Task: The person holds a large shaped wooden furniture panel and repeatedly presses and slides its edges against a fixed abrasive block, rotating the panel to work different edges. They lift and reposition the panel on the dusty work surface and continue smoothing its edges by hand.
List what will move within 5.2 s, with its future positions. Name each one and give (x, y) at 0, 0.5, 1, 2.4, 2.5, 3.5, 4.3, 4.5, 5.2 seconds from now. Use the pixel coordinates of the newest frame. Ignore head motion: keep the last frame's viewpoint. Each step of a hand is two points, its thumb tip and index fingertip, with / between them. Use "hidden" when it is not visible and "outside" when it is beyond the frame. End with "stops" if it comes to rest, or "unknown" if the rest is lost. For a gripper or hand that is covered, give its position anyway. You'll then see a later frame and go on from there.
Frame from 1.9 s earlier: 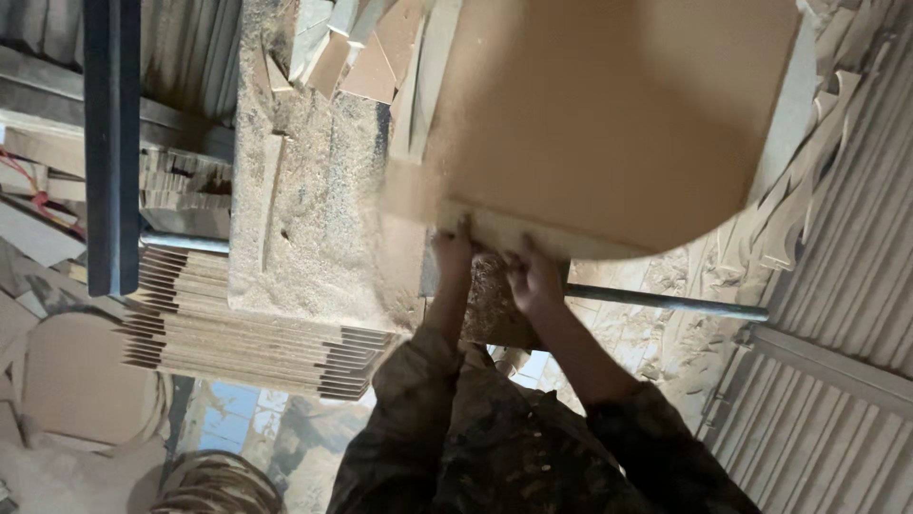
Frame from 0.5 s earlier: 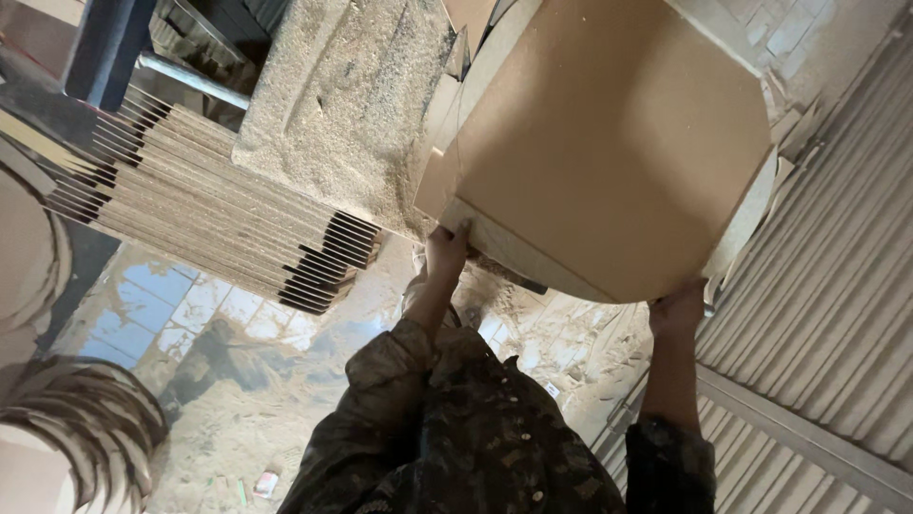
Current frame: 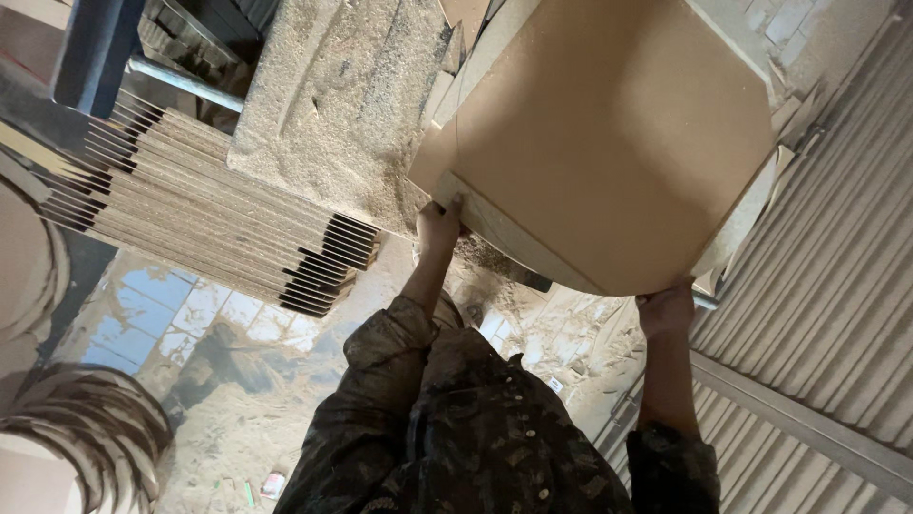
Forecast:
round wooden panel with edge strips: (602, 126) (595, 124) (611, 98) (596, 130) (594, 132) (604, 111) (605, 130) (605, 128) (609, 119)
left hand: (461, 190)/(460, 204) (490, 201)/(485, 224) (487, 150)/(478, 165) (474, 195)/(470, 210) (470, 188)/(466, 199) (487, 136)/(477, 155) (472, 147)/(464, 167) (467, 140)/(463, 161) (479, 153)/(474, 168)
right hand: (695, 261)/(671, 258) (669, 264)/(650, 268) (659, 250)/(644, 258) (693, 262)/(670, 262) (684, 263)/(661, 269) (627, 263)/(605, 258) (645, 279)/(622, 279) (634, 268)/(618, 268) (618, 270)/(601, 266)

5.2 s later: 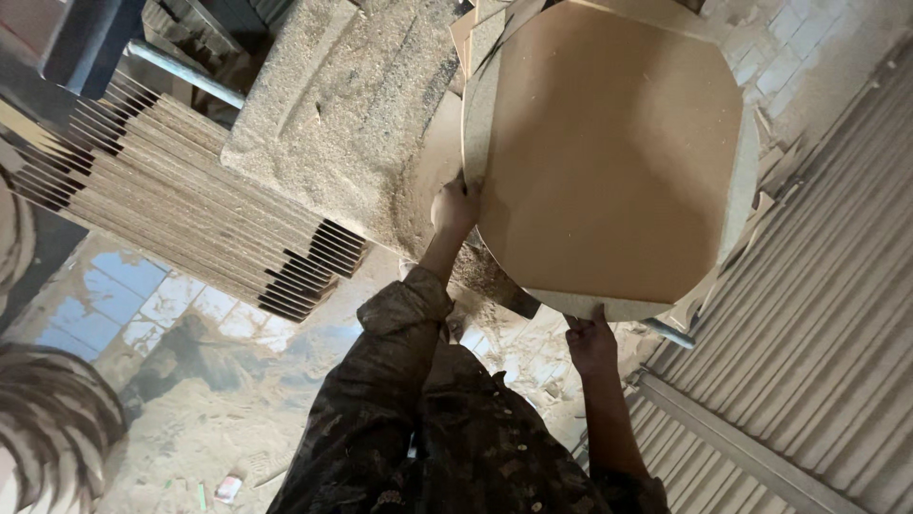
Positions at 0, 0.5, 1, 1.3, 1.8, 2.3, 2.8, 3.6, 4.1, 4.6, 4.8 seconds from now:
round wooden panel with edge strips: (608, 154) (608, 159) (605, 163) (605, 163) (607, 162) (612, 203) (492, 301) outside outside outside outside
left hand: (479, 173)/(472, 187) (478, 174)/(471, 183) (470, 162)/(465, 170) (470, 151)/(462, 173) (477, 123)/(467, 142) (490, 175)/(480, 193) (354, 351)/(374, 363) outside outside (46, 499)/(20, 486) outside
right hand: (603, 302)/(587, 296) (600, 297)/(584, 292) (570, 305)/(556, 293) (555, 296)/(541, 288) (536, 285)/(514, 281) (583, 322)/(570, 304) (559, 360)/(542, 346) outside outside outside/(22, 368) (72, 289)/(110, 264)

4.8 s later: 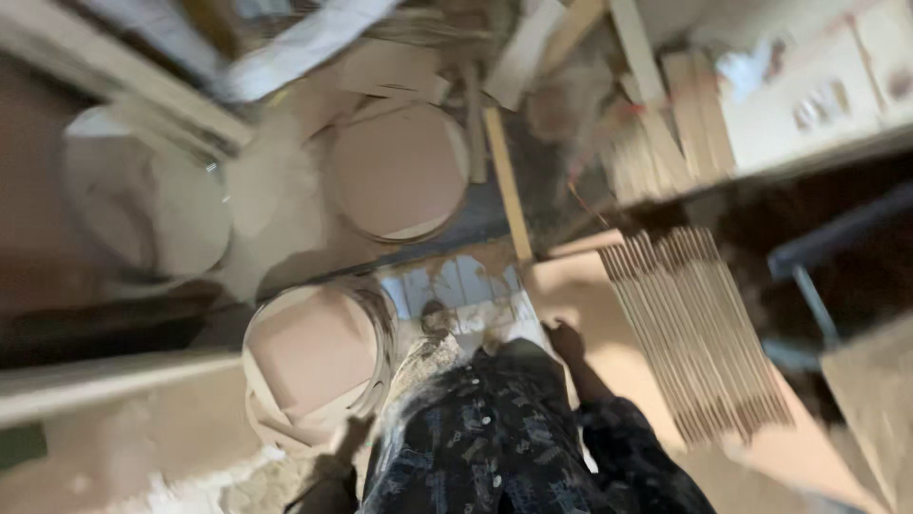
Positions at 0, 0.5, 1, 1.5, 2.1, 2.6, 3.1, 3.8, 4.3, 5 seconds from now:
square wooden panel with edge strips: (599, 343) (599, 343) (607, 349) (597, 363) (551, 392) (517, 496) outside outside (904, 509) outside
left hand: (379, 402)/(367, 404) (426, 314)/(416, 306) (429, 319)/(416, 312) (446, 305)/(435, 298) (544, 359)/(569, 337) (542, 489)/(545, 488) outside (745, 493)/(777, 502) (783, 476)/(764, 452) (878, 497)/(855, 497)
right hand: (535, 319)/(553, 313) (593, 338)/(639, 331) (595, 358)/(642, 351) (593, 373)/(625, 363) (540, 420)/(553, 419) outside outside outside outside outside

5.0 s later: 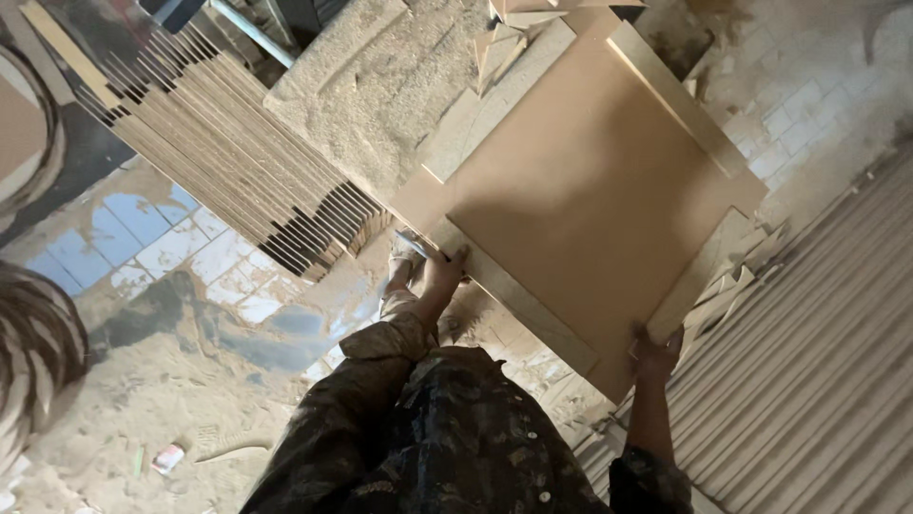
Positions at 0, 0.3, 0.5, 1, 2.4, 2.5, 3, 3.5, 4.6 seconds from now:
square wooden panel with edge strips: (578, 203) (572, 205) (567, 205) (574, 187) (642, 119) (636, 129) (597, 198) (589, 202) (581, 194)
left hand: (471, 240)/(468, 252) (460, 246)/(454, 265) (455, 242)/(454, 253) (464, 224)/(460, 240) (537, 109)/(523, 128) (527, 127)/(516, 142) (465, 229)/(458, 246) (461, 213)/(455, 223) (465, 166)/(452, 186)
right hand: (638, 321)/(675, 310) (629, 328)/(667, 321) (622, 333)/(653, 324) (628, 323)/(662, 316) (681, 249)/(725, 250) (671, 266)/(709, 265) (635, 333)/(671, 324) (624, 332)/(662, 332) (597, 329)/(632, 324)

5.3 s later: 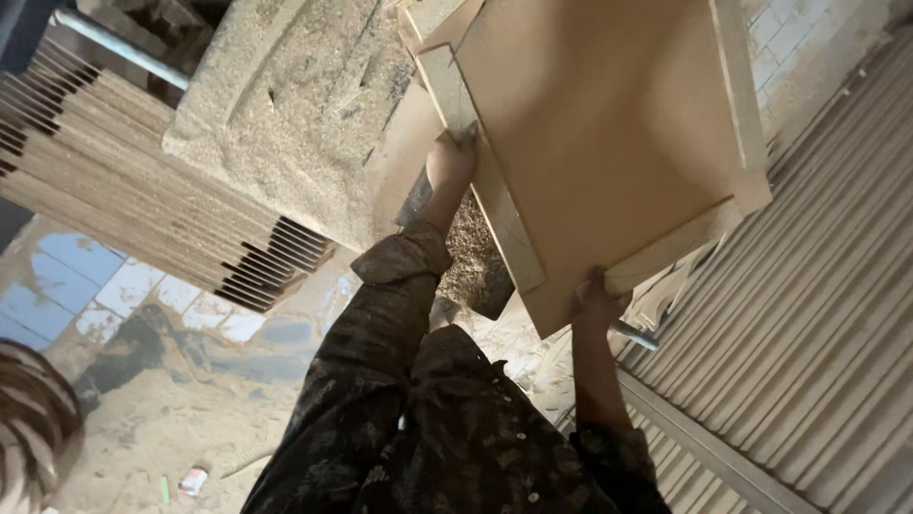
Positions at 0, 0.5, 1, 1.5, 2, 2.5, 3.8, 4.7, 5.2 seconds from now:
square wooden panel with edge strips: (588, 128) (586, 138) (558, 162) (571, 171) (570, 171) (565, 178) (585, 149) (579, 175) (571, 172)
left hand: (480, 116)/(459, 134) (479, 123)/(462, 138) (451, 154)/(434, 171) (442, 154)/(426, 174) (437, 139)/(428, 160) (437, 207)/(427, 222) (451, 166)/(439, 180) (458, 254)/(447, 268) (445, 233)/(435, 251)
right hand: (601, 263)/(622, 256) (595, 267)/(613, 264) (604, 282)/(605, 269) (600, 301)/(604, 290) (579, 303)/(581, 293) (580, 324)/(579, 312) (569, 296)/(570, 286) (598, 315)/(602, 300) (581, 319)/(583, 308)

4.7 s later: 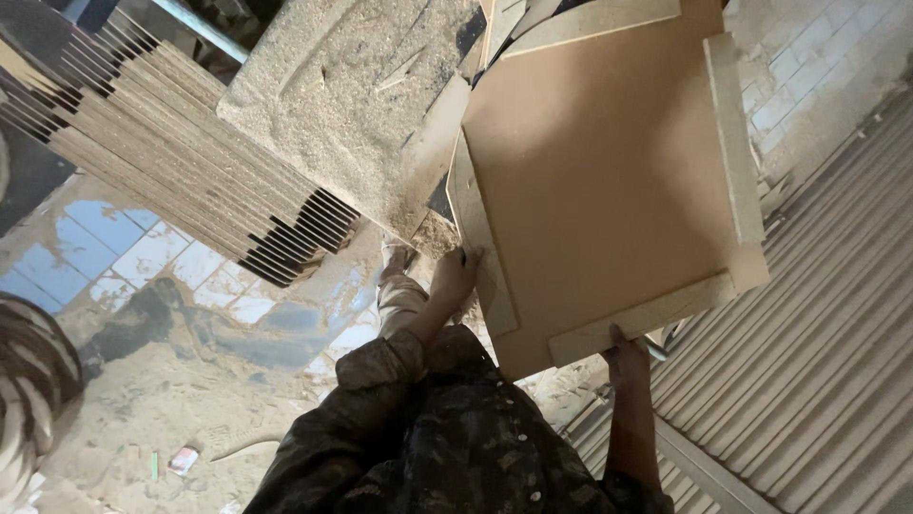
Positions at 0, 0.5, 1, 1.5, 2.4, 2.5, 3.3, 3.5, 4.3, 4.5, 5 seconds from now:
square wooden panel with edge strips: (606, 178) (599, 175) (602, 177) (598, 179) (611, 166) (618, 156) (608, 183) (603, 186) (586, 190) (592, 191) (603, 177)
left hand: (482, 245)/(469, 260) (471, 224)/(459, 241) (471, 188)/(456, 206) (466, 185)/(453, 198) (456, 161)/(443, 174) (464, 145)/(452, 159) (454, 132)/(439, 142) (439, 148)/(426, 157) (412, 228)/(400, 233) (456, 256)/(453, 266) (460, 203)/(457, 227)
right hand: (614, 319)/(617, 306) (597, 322)/(598, 313) (578, 317)/(580, 307) (572, 324)/(569, 319) (543, 301)/(541, 297) (545, 288)/(545, 284) (580, 324)/(567, 316) (589, 335)/(579, 327) (563, 324)/(552, 317) (558, 321)/(548, 317) (551, 302)/(542, 303)

